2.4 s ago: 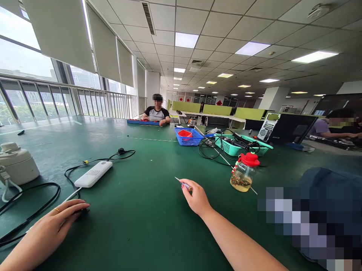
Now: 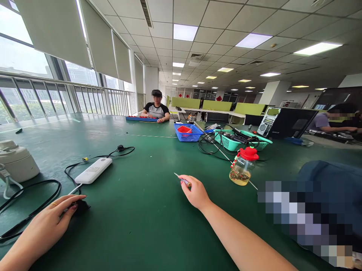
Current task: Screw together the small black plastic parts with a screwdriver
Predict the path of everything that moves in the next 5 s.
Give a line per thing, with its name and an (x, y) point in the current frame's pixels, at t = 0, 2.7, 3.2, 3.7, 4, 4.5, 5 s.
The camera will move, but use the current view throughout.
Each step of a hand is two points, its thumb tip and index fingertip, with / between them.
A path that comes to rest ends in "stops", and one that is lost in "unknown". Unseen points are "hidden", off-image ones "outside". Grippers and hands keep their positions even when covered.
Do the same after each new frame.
small clear-handled screwdriver: (183, 180) (188, 172) (184, 174) (181, 183) (180, 182) (188, 171) (185, 172)

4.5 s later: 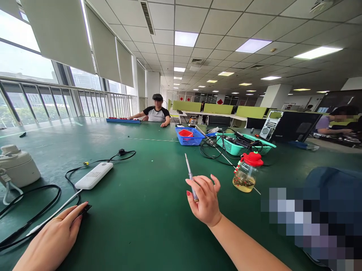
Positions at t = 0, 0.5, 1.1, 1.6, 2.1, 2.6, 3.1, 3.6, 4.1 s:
small clear-handled screwdriver: (191, 178) (188, 179) (185, 180) (184, 180) (182, 181) (190, 175) (187, 180) (182, 191) (183, 194)
black plastic housing: (83, 211) (84, 211) (85, 215) (84, 216) (99, 212) (176, 182) (172, 181) stops
left hand: (80, 212)/(86, 202) (82, 214)/(86, 203) (84, 215)/(87, 204) (84, 214)/(88, 211) (102, 213)/(105, 203) (175, 184)/(180, 177) (172, 183)/(175, 175) (172, 184)/(174, 176) (172, 185)/(175, 178)
right hand: (190, 190)/(186, 181) (187, 190)/(183, 182) (185, 190)/(181, 183) (184, 189)/(180, 183) (184, 191)/(179, 184) (190, 186)/(184, 180) (188, 186)/(182, 180) (183, 194)/(178, 191) (183, 195)/(179, 196)

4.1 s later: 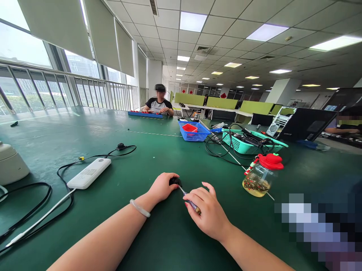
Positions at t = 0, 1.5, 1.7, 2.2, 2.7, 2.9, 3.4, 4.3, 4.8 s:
small clear-handled screwdriver: (189, 199) (179, 207) (188, 201) (187, 200) (192, 188) (194, 181) (195, 186) (193, 188) (196, 181)
right hand: (190, 201)/(185, 201) (175, 204)/(177, 206) (184, 199)/(183, 203) (184, 199)/(183, 203) (188, 188)/(186, 189) (193, 182)/(190, 180) (196, 181)/(191, 187) (192, 184)/(187, 189) (198, 177)/(195, 179)

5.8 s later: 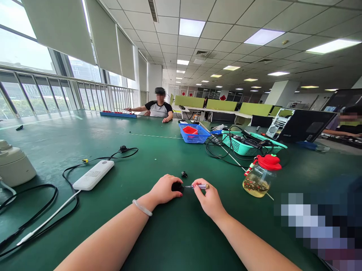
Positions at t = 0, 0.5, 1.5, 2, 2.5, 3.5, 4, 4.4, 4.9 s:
small clear-handled screwdriver: (196, 186) (200, 188) (197, 188) (202, 182) (198, 177) (187, 194) (129, 219) (148, 197) (193, 175)
left hand: (181, 195)/(183, 184) (182, 196)/(183, 182) (183, 193)/(184, 183) (170, 178)/(175, 175) (173, 176)/(171, 176) (181, 187)/(181, 181) (179, 186)/(175, 183) (178, 185)/(173, 181) (175, 187)/(170, 186)
right hand: (195, 184)/(193, 188) (198, 184)/(196, 188) (194, 186)/(192, 189) (199, 181)/(198, 183) (197, 180)/(193, 175) (187, 196)/(181, 192) (131, 245)/(123, 242) (151, 220)/(143, 217) (209, 167)/(197, 172)

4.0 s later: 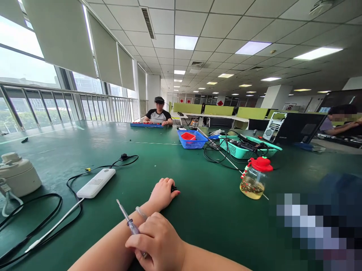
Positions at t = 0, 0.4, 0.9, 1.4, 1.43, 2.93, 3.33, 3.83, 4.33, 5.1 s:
small clear-handled screwdriver: (131, 224) (148, 202) (191, 180) (188, 182) stops
black plastic housing: (174, 189) (173, 188) (171, 192) (109, 215) (104, 217) hidden hidden hidden hidden hidden
left hand: (178, 192)/(174, 188) (177, 191)/(173, 187) (174, 193)/(169, 192) (118, 214)/(109, 216) (114, 216)/(105, 217) (71, 225)/(76, 216) (74, 223)/(80, 213) (80, 218)/(79, 211) (83, 220)/(82, 213) (82, 217)/(81, 215)
right hand: (133, 248)/(126, 246) (151, 224)/(144, 220) (206, 172)/(195, 177) (202, 171)/(193, 179) (202, 171)/(192, 179) (199, 171)/(190, 179) unknown

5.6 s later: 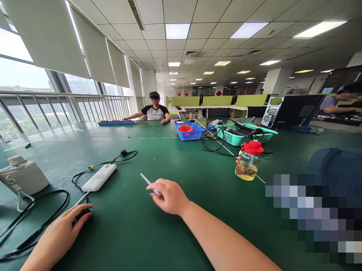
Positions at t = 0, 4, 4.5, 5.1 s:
small clear-handled screwdriver: (152, 186) (139, 205) (168, 182) (181, 191)
right hand: (153, 194)/(148, 190) (145, 215)/(137, 213) (168, 184)/(166, 185) (181, 194)/(177, 194)

